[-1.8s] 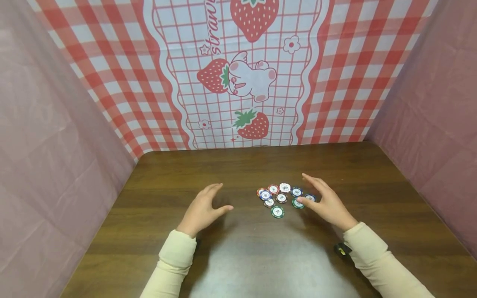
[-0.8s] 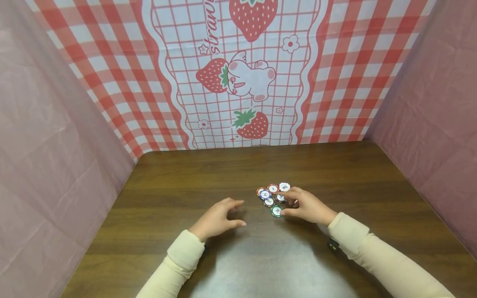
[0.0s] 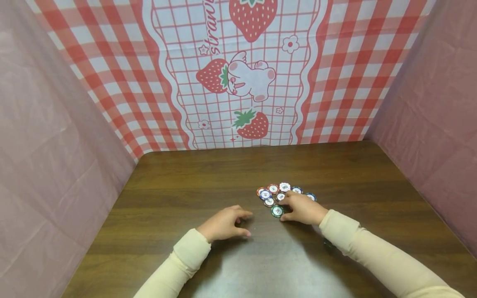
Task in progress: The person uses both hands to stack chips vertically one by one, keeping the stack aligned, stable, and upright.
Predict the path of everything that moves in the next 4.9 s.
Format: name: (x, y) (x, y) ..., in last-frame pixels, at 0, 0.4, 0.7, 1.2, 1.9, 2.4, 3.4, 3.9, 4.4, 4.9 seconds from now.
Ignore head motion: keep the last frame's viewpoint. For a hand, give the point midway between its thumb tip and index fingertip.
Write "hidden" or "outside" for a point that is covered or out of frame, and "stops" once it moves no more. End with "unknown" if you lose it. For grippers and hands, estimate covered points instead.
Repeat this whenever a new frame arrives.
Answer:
green poker chip: (277, 211) (277, 211) (277, 211) (278, 212) (273, 215) (266, 223) (258, 228) stops
right hand: (283, 212) (281, 213) (281, 213) (281, 212) (276, 216) (270, 224) (263, 230) (263, 230) (266, 225) (285, 202)

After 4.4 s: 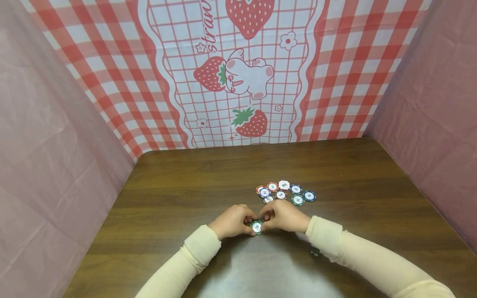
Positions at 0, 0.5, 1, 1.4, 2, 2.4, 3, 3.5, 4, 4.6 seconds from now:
blue poker chip: (309, 195) (309, 195) (309, 195) (309, 195) (309, 195) (309, 195) (309, 195) (310, 195) (303, 192) (282, 206)
right hand: (265, 223) (284, 200) (310, 188) (320, 186) (315, 192) (314, 195) (313, 196) (314, 196) (307, 193) (287, 207)

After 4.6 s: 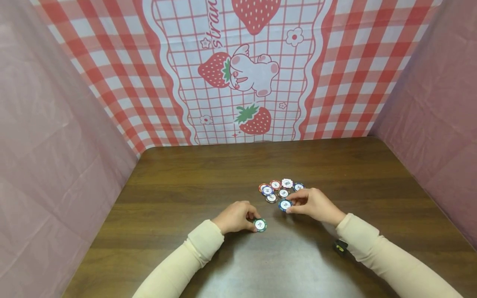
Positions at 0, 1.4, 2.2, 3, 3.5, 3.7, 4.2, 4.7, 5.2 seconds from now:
blue poker chip: (285, 204) (266, 223) (261, 224) stops
right hand: (290, 206) (271, 225) (267, 225) (266, 225) (277, 207) (286, 197) (303, 191) (304, 196) (304, 198)

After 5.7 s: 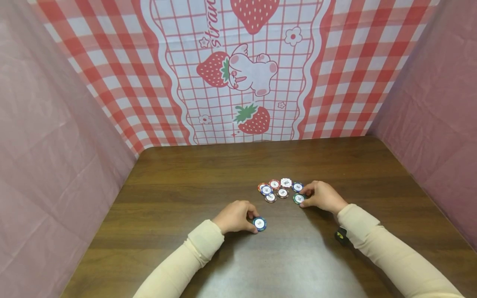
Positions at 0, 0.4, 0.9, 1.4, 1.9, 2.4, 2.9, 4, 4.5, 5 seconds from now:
green poker chip: (299, 199) (300, 199) (300, 200) (299, 193) (293, 189) (280, 199) (269, 210) (262, 222) stops
right hand: (304, 199) (303, 200) (304, 201) (304, 193) (298, 189) (285, 199) (274, 208) (266, 222) stops

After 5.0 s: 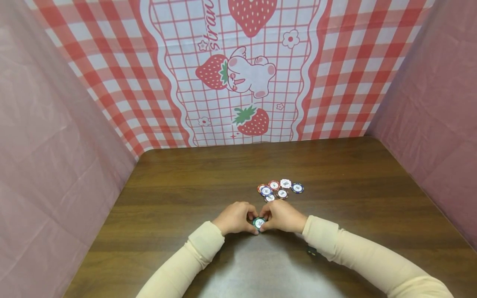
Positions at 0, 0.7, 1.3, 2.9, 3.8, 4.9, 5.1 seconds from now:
right hand: (264, 225) (269, 215) (294, 189) (300, 190) (301, 191) (298, 186) (297, 184)

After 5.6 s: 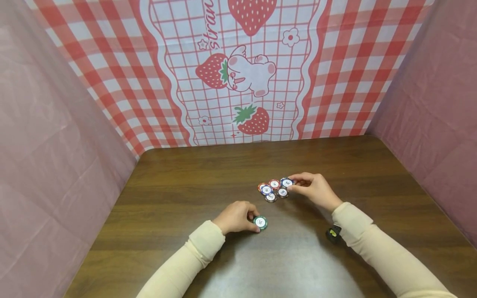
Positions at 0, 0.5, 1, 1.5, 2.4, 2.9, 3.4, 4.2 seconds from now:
dark blue poker chip: (287, 183) (277, 194) (267, 206) (265, 213) (264, 221) (262, 222) stops
right hand: (292, 184) (282, 193) (273, 205) (270, 213) (267, 221) stops

